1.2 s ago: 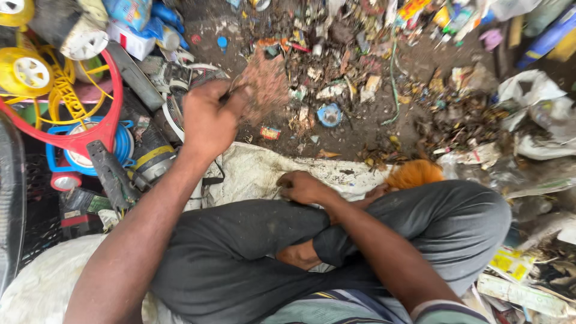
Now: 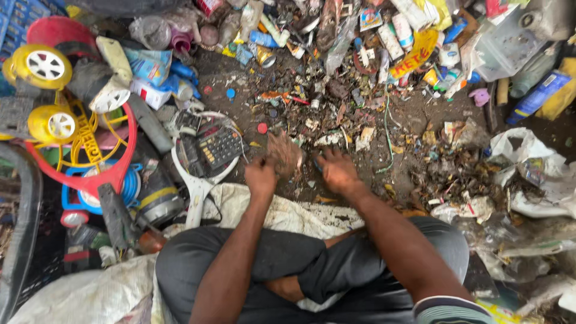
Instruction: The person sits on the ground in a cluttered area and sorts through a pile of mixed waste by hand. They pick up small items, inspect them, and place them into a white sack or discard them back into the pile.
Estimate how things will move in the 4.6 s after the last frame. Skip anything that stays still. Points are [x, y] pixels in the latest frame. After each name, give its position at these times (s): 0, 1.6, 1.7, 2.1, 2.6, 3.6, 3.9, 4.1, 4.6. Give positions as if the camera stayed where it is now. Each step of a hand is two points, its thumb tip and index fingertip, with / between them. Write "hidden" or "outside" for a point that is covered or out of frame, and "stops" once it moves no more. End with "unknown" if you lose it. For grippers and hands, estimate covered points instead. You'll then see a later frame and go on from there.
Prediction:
pinkish-brown dirty sheet scrap: [284, 155] [302, 161] [306, 161] [439, 138] [374, 152] hidden hidden hidden hidden
left hand: [273, 157]/[271, 157] [289, 160]/[292, 160] [292, 161]/[294, 160] [287, 148]/[278, 146] [288, 172]/[276, 152] [292, 155]/[285, 145] [290, 159]/[282, 146] [293, 162]/[285, 148] [295, 162]/[291, 150]
right hand: [326, 169]/[317, 152] [319, 165]/[321, 156] [323, 165]/[326, 157] [465, 147]/[462, 146] [399, 164]/[401, 153] [507, 147]/[503, 142] [351, 141]/[363, 139] [367, 136]/[371, 144] [382, 145]/[379, 131]

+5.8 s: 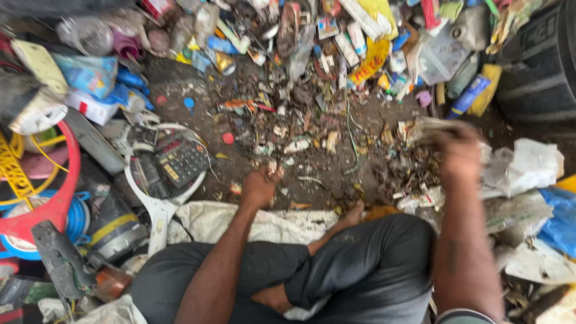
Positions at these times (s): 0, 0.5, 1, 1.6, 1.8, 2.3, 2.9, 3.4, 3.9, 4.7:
small beige rectangular piece: [332, 141] [332, 141] [332, 141] [332, 141] [332, 141] [332, 141] [332, 141] [336, 146] [341, 186] [341, 186]
handful of small scraps: hidden hidden hidden hidden hidden hidden [282, 180] [281, 171] [275, 167] [277, 177]
left hand: [276, 171]/[268, 165] [287, 234]/[287, 232] [289, 211]/[285, 208] [292, 198]/[284, 189] [282, 203]/[276, 196] [307, 242]/[296, 253] [282, 181]/[284, 183] [274, 153]/[283, 159] [263, 148]/[273, 153] [271, 157]/[279, 162]
right hand: [431, 133]/[435, 127] [360, 159]/[359, 156] [377, 170]/[377, 167] [330, 193]/[326, 186] [340, 194]/[334, 182] [327, 185]/[324, 176] [355, 150]/[350, 146] [338, 137]/[340, 132] [337, 170]/[344, 162] [338, 148]/[333, 142]

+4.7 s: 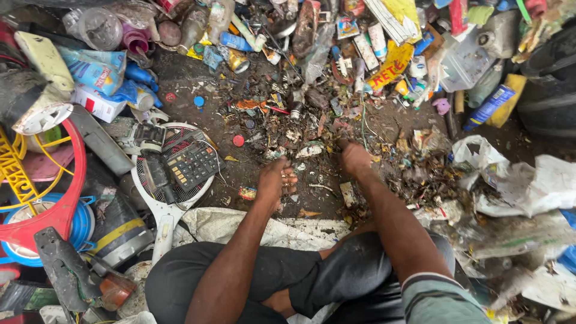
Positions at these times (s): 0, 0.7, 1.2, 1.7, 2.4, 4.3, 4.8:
handful of small scraps: [287, 178] [288, 175] [284, 171] [258, 160] [263, 151] hidden hidden
left hand: [282, 158]/[290, 163] [285, 157]/[292, 163] [271, 148]/[283, 155] [244, 147]/[255, 150] [259, 143]/[256, 146] unknown
right hand: [348, 150]/[343, 144] [338, 163]/[336, 160] [363, 136]/[360, 129] [287, 149]/[293, 136] [282, 129]/[290, 122] unknown

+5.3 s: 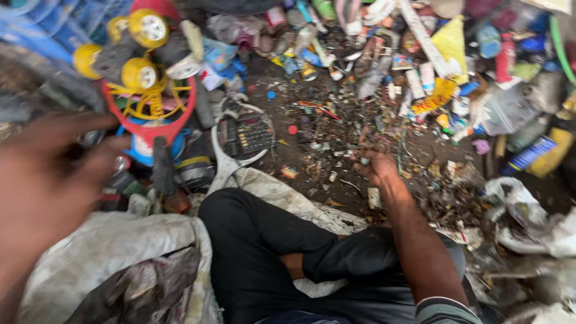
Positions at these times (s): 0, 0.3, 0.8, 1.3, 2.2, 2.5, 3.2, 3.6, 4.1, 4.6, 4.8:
left hand: [124, 153]/[114, 129] [341, 102]/[334, 104] [285, 124]/[310, 129] [285, 120]/[306, 127] [301, 120]/[323, 131] [306, 132]/[335, 139] [275, 109]/[277, 107] [270, 100]/[270, 97] [264, 98]/[266, 96] [250, 94]/[253, 93] [257, 95]/[260, 95]
right hand: [366, 150]/[364, 143] [383, 148]/[373, 148] [344, 157]/[340, 157] [354, 159]/[351, 153] outside [392, 193]/[394, 182] [335, 135]/[341, 131] [328, 123]/[330, 121] [310, 107]/[311, 106] [302, 126]/[295, 117] [303, 131]/[298, 125]

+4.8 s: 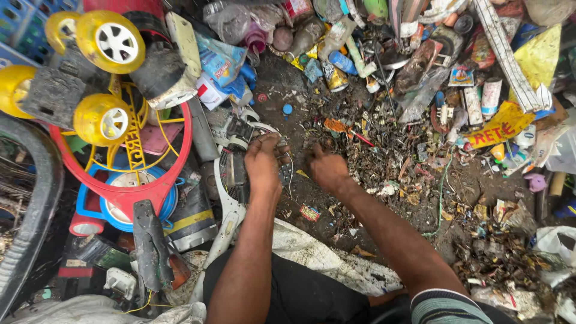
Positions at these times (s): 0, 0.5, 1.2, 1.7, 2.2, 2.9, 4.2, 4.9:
left hand: [271, 138]/[273, 135] [274, 136]/[276, 135] [262, 128]/[265, 127] [265, 129]/[268, 127] [250, 131]/[254, 128] [236, 134]/[238, 131] [301, 157]/[300, 151] [324, 170]/[315, 163]
right hand: [320, 169]/[314, 161] [306, 147]/[302, 139] [296, 118]/[300, 121] [313, 151]/[312, 146] [317, 161]/[318, 156] [309, 118]/[306, 122] outside [380, 231]/[372, 212]

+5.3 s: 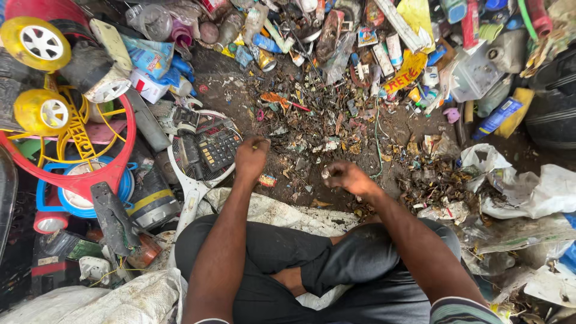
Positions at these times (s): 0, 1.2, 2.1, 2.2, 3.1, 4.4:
left hand: [267, 143]/[263, 139] [233, 129]/[234, 128] [260, 125]/[260, 124] [259, 126]/[260, 125] [258, 127]/[257, 126] [280, 136]/[277, 132]
right hand: [328, 181]/[323, 168] [339, 152]/[354, 151] [330, 146]/[329, 132] [346, 157]/[345, 145] [402, 138]/[407, 134] [394, 153]/[389, 144]

